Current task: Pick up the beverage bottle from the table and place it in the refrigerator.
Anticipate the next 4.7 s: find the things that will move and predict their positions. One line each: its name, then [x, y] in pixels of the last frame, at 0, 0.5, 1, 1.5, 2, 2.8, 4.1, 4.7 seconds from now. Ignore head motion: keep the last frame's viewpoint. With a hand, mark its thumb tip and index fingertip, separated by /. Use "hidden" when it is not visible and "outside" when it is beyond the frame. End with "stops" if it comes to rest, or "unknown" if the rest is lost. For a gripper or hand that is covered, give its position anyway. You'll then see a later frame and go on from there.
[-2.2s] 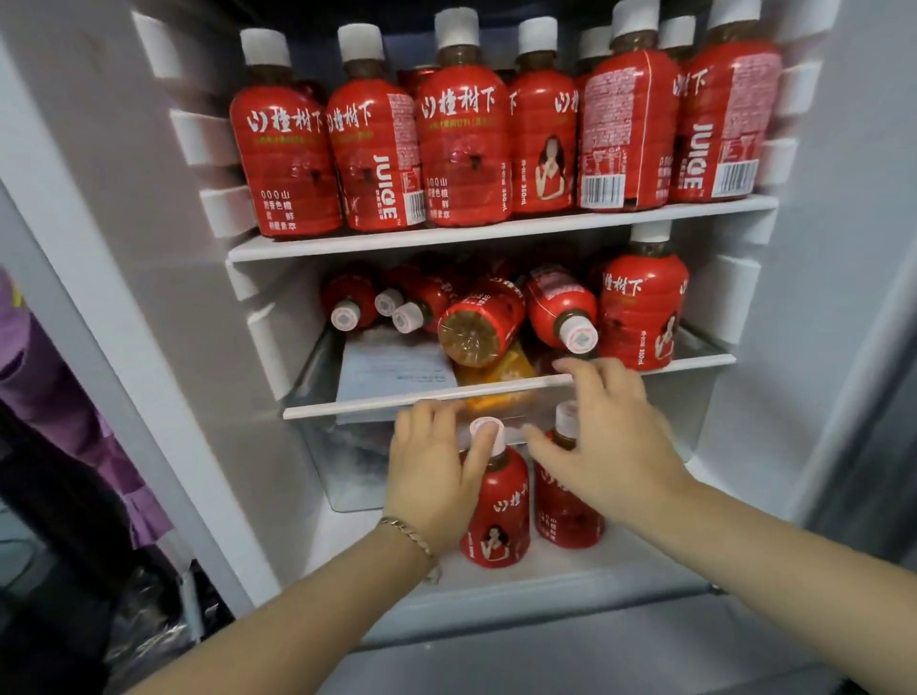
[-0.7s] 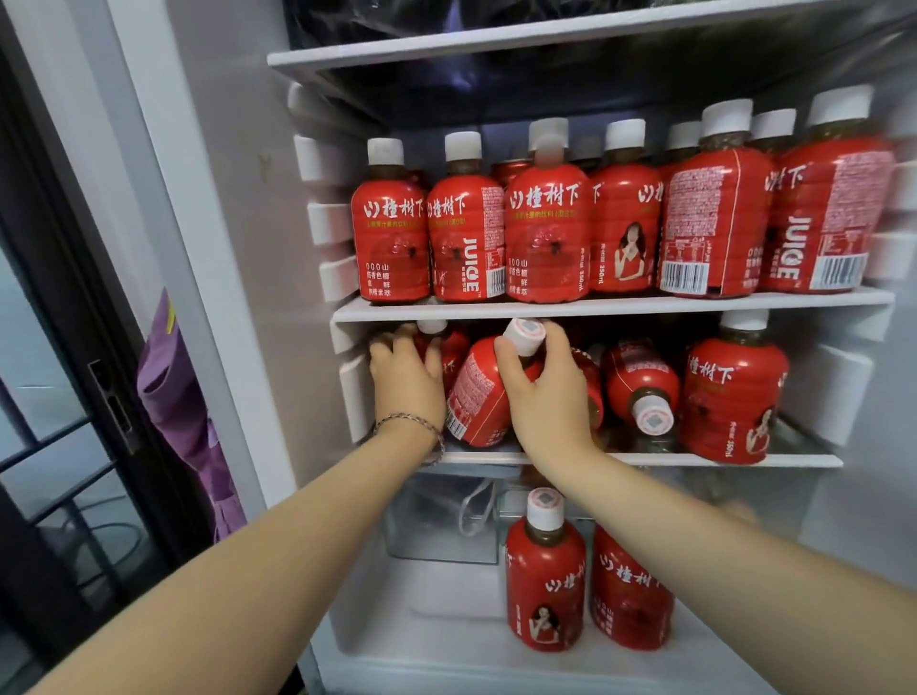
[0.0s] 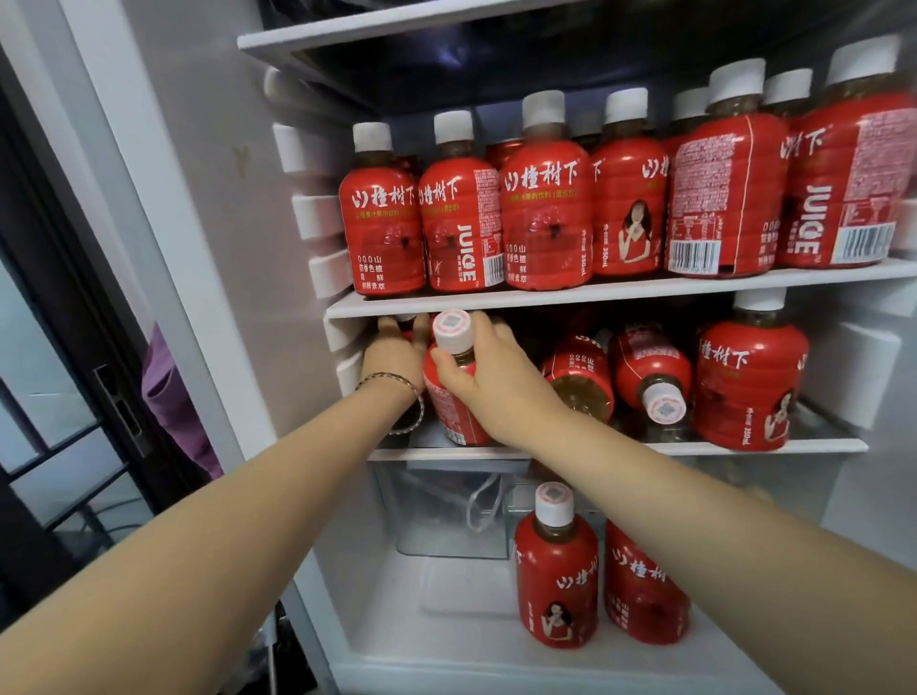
red juice bottle with white cap: [457, 381] [534, 387] [541, 391] [526, 391] [442, 372] [424, 347] [405, 336] hidden
red juice bottle with white cap: [407, 338] [430, 336] [460, 337] [437, 343] hidden hidden hidden hidden
red juice bottle with white cap: [472, 372] [472, 372] [472, 372] [472, 372] [481, 355] [487, 343] [447, 381] [420, 368]
left hand: [409, 316]/[399, 329] [470, 338]/[403, 321] [488, 340]/[443, 313] [415, 369]/[421, 362] [412, 376]/[421, 355] [439, 397]/[445, 341] [487, 384]/[425, 348] [427, 396]/[404, 330]
right hand: [431, 349]/[449, 318] [509, 341]/[522, 325] [518, 334]/[524, 328] [479, 404]/[512, 332] [405, 366]/[446, 313] [475, 343]/[478, 324] [452, 331]/[449, 332] [469, 363]/[463, 348]

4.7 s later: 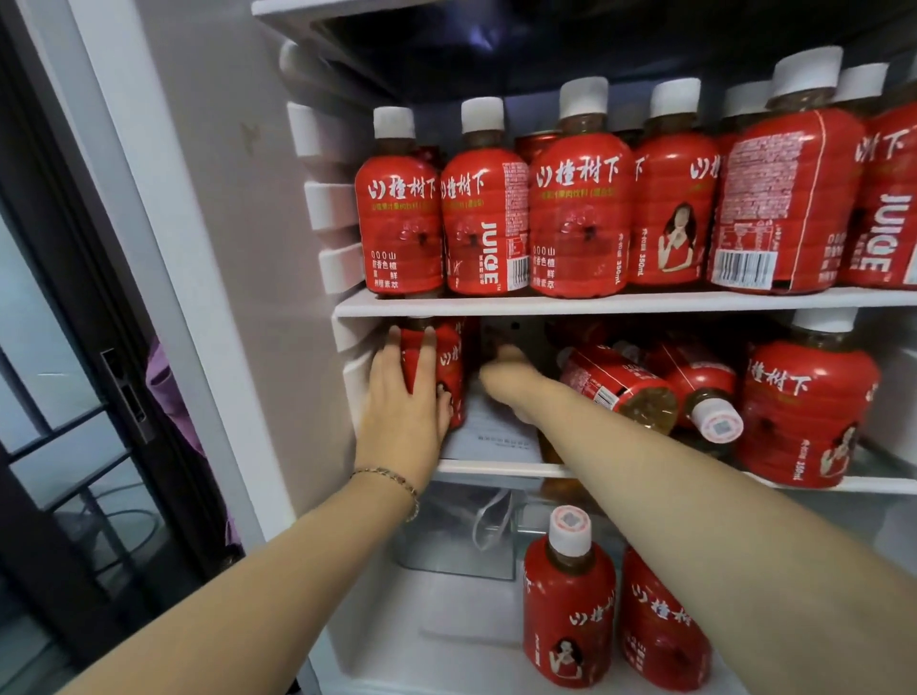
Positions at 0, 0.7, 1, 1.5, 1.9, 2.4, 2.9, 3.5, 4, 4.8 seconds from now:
red juice bottle with white cap: [433, 373] [435, 353] stops
red juice bottle with white cap: [619, 387] [619, 387] [639, 382] [570, 381] [562, 375] [549, 374] [506, 341] [494, 339] stops
red juice bottle with white cap: hidden hidden hidden hidden [614, 348] [614, 348] [614, 348] [579, 335] [551, 352] [526, 361]
left hand: [438, 401]/[418, 331] [434, 427]/[417, 357] [439, 395]/[422, 320] [443, 395]/[423, 325] [450, 389]/[424, 324] [452, 375]/[432, 311] [448, 383]/[436, 316] stops
right hand: [483, 368]/[477, 352] [470, 370]/[470, 367] [532, 366]/[532, 328] [534, 372]/[576, 365] [526, 363]/[575, 342] [506, 382]/[576, 339] [509, 351]/[527, 336] [577, 342]/[590, 312] [563, 346]/[584, 325] [496, 371]/[560, 320]

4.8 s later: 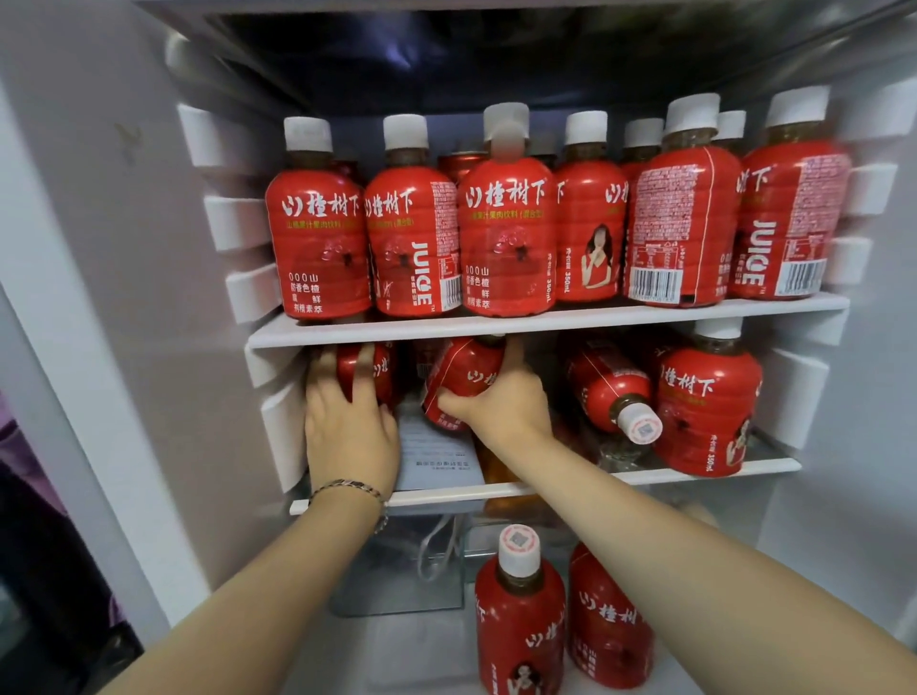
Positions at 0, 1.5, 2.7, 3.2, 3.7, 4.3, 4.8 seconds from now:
red juice bottle with white cap: [463, 381] [474, 384] [428, 376] stops
red juice bottle with white cap: [612, 388] [612, 388] [571, 382] [532, 405] [522, 399] [530, 393] [442, 390]
right hand: [431, 392]/[490, 336] [437, 374]/[483, 327] [557, 415]/[556, 344] [521, 454]/[492, 400] [495, 430]/[499, 364] [488, 348]/[506, 350] [416, 335]/[440, 329]

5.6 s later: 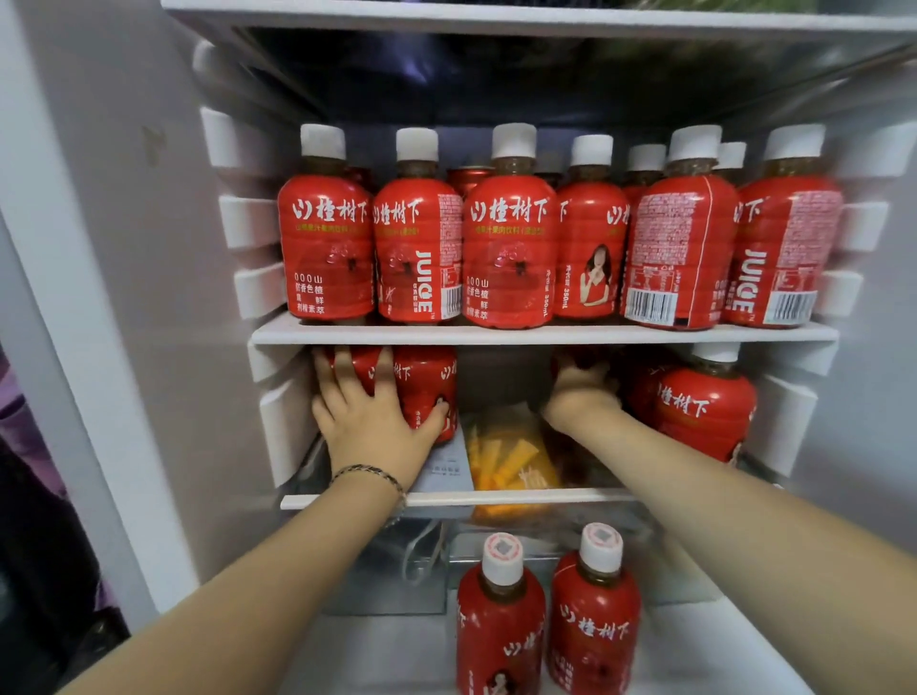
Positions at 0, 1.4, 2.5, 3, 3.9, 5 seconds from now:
red juice bottle with white cap: [577, 367] [528, 406] [491, 365] [491, 370] [491, 370] hidden
red juice bottle with white cap: [502, 622] [502, 622] [502, 622] [502, 622] [488, 475] [433, 427]
red juice bottle with white cap: [593, 613] [593, 613] [593, 613] [593, 613] [601, 474] [521, 386]
left hand: [442, 395]/[380, 332] [438, 400]/[380, 342] [438, 400]/[381, 340] [425, 414]/[402, 375] [560, 534]/[496, 429] [486, 431]/[418, 366]
right hand: [536, 382]/[567, 357] [552, 357]/[546, 362] [489, 371]/[499, 361] [538, 440]/[522, 429] [542, 512]/[591, 412] [487, 380]/[545, 344]

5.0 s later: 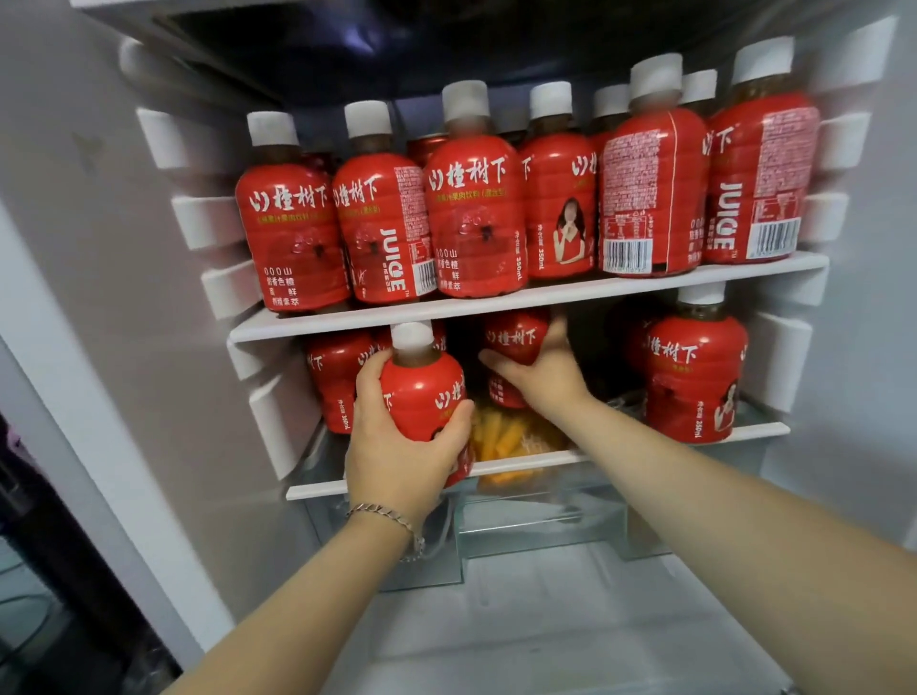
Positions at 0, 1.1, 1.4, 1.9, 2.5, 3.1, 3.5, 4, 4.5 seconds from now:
red juice bottle with white cap: [424, 404] [415, 367] [415, 364] [410, 371] stops
red juice bottle with white cap: [514, 355] [498, 363] [478, 364] [495, 362] stops
red juice bottle with white cap: [693, 368] [693, 368] [693, 368] [699, 359] [604, 356] [556, 338] [568, 339] [553, 340] [533, 333]
left hand: [476, 402]/[399, 345] [445, 392]/[430, 329] [442, 401]/[428, 334] [483, 402]/[458, 340] [502, 379]/[481, 304] [499, 389]/[479, 315] [500, 390]/[481, 315] [498, 378]/[477, 318] [496, 379]/[476, 321]
right hand: [478, 353]/[535, 310] [470, 352]/[511, 326] [448, 350]/[501, 309] [674, 366]/[725, 317] [562, 374]/[622, 326] [526, 341]/[577, 308] [534, 345]/[584, 325] [542, 365]/[576, 333] [519, 355]/[514, 352]

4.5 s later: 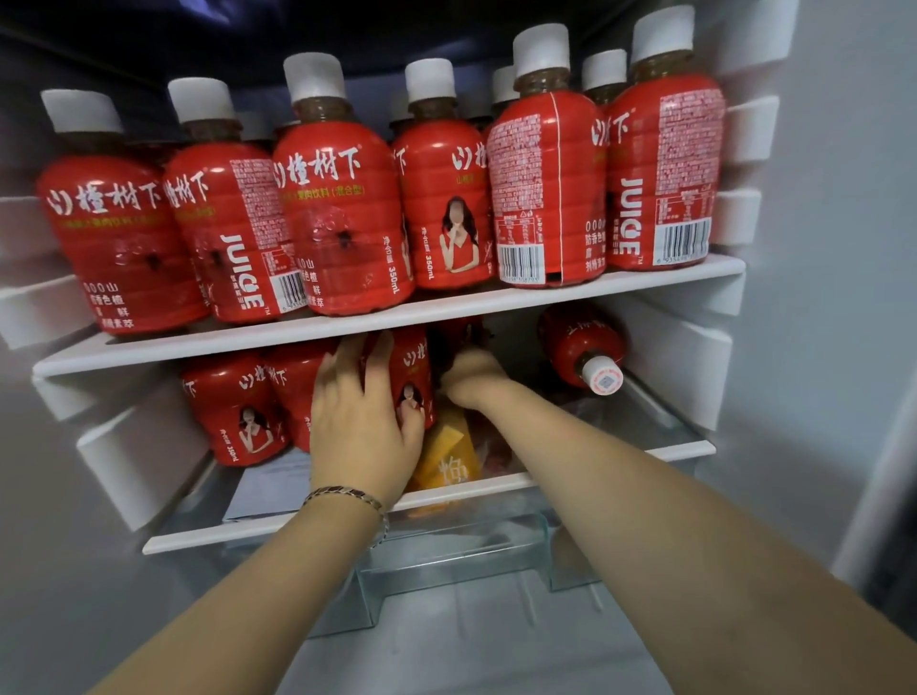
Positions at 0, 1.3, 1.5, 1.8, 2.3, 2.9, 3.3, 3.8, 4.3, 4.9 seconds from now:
red juice bottle with white cap: [586, 350] [561, 374] [541, 376] [524, 382] [460, 351] [438, 361] stops
red juice bottle with white cap: [341, 202] [341, 202] [341, 202] [341, 202] [341, 202] [341, 202] [341, 202] [347, 210] [387, 429] [380, 431]
red juice bottle with white cap: [546, 175] [546, 175] [546, 175] [546, 175] [546, 175] [546, 175] [546, 175] [549, 180] [531, 393] [503, 380]
left hand: [405, 399]/[381, 335] [404, 407]/[382, 335] [406, 407]/[383, 331] [405, 404]/[383, 329] [406, 422]/[386, 344] [404, 417]/[386, 341] [362, 272]/[364, 183] [408, 169]/[278, 73] [444, 466]/[356, 325] [433, 437]/[348, 345]
right hand: [444, 368]/[443, 363] [544, 320]/[567, 302] [497, 331]/[525, 322] [493, 306]/[518, 297] [433, 357]/[472, 328] [465, 413]/[473, 410] [426, 230]/[432, 244] [467, 171]/[499, 87] [474, 442]/[473, 370] [481, 399]/[528, 326]

